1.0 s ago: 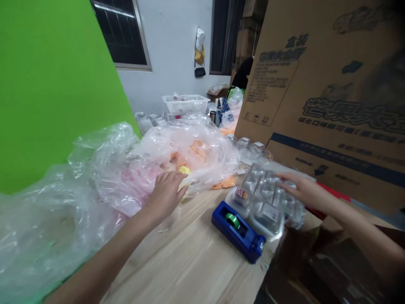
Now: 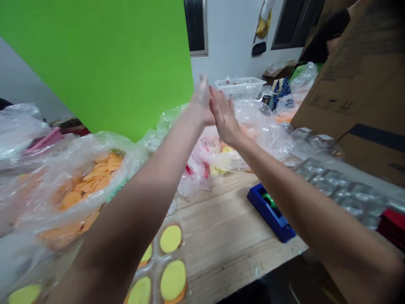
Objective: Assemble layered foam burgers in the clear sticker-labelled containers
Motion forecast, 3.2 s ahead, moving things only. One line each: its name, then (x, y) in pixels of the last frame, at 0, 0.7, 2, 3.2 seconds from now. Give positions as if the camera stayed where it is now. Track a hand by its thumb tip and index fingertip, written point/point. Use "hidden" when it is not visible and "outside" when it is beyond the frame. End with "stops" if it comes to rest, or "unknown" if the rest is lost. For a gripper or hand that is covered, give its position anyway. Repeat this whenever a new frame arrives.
clear clamshell container with sticker: hidden (301, 196) (255, 214) hidden
left hand: (206, 77)/(225, 95) (211, 165)/(215, 167) (243, 216)/(244, 211) (237, 233)/(239, 231)
right hand: (217, 93)/(213, 82) (301, 211)/(307, 188) (277, 226)/(262, 205) (326, 194)/(330, 183)

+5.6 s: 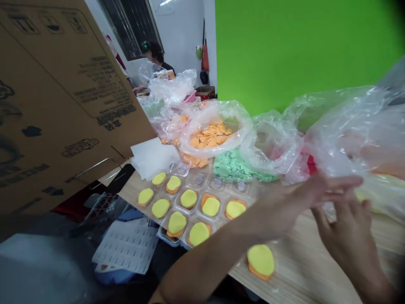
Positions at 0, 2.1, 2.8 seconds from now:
left hand: (316, 176)/(352, 182) (264, 208)/(279, 192) (292, 163)/(287, 163)
right hand: (318, 210)/(341, 184) (355, 187)/(339, 169) (354, 153)/(351, 156)

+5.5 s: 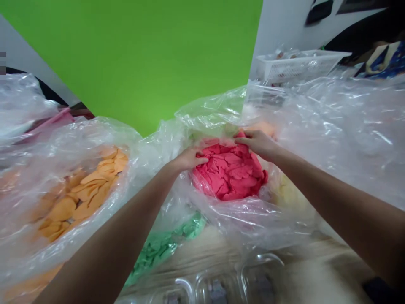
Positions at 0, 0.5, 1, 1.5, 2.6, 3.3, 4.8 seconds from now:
red flower-shaped foam slice: (241, 135) (268, 210) (309, 283) outside outside stops
right hand: (236, 140)/(236, 142) (288, 145)/(235, 170) (336, 262)/(279, 214) unknown

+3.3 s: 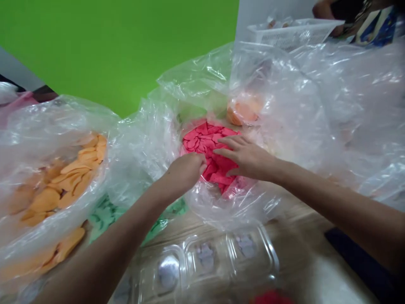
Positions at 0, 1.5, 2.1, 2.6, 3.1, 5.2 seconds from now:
red flower-shaped foam slice: hidden (236, 222) outside outside stops
left hand: (209, 167)/(204, 175) (221, 219)/(241, 198) outside (195, 210)/(212, 204) (194, 152)/(200, 149) unknown
right hand: (229, 168)/(218, 153) (264, 231)/(246, 223) outside (249, 173)/(239, 164) (238, 135)/(229, 134) (222, 147)/(219, 130)

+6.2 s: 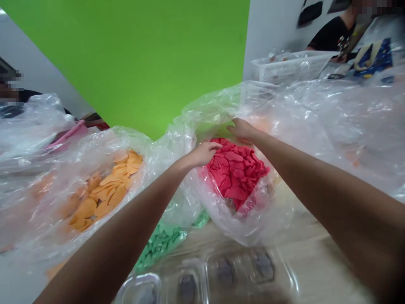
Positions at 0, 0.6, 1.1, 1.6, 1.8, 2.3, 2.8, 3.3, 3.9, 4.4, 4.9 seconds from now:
red flower-shaped foam slice: hidden (220, 142) (214, 146) (208, 158) (214, 183) outside outside hidden hidden hidden hidden
left hand: (217, 150)/(223, 147) (220, 142)/(217, 140) (212, 155)/(214, 148) (208, 143)/(215, 152) (208, 176)/(219, 162) outside/(132, 271) outside (215, 207)/(206, 212) (193, 196)/(193, 202) (204, 177)/(203, 174) (205, 183)/(204, 177)
right hand: (223, 131)/(224, 129) (223, 143)/(222, 141) (217, 146)/(211, 139) unknown

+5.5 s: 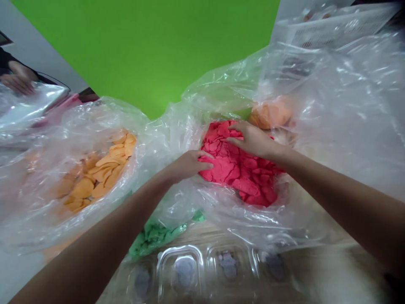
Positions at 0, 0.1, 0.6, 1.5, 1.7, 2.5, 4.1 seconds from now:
left hand: (215, 166)/(216, 163) (217, 167)/(220, 165) (237, 157)/(241, 142) (260, 155)/(256, 144) (262, 154)/(257, 145) (256, 133)/(252, 138) unknown
right hand: (229, 138)/(227, 129) (236, 135)/(234, 127) (276, 167)/(263, 138) (263, 144)/(258, 134) (263, 151)/(257, 134) (282, 126)/(279, 130) (306, 124)/(305, 107)

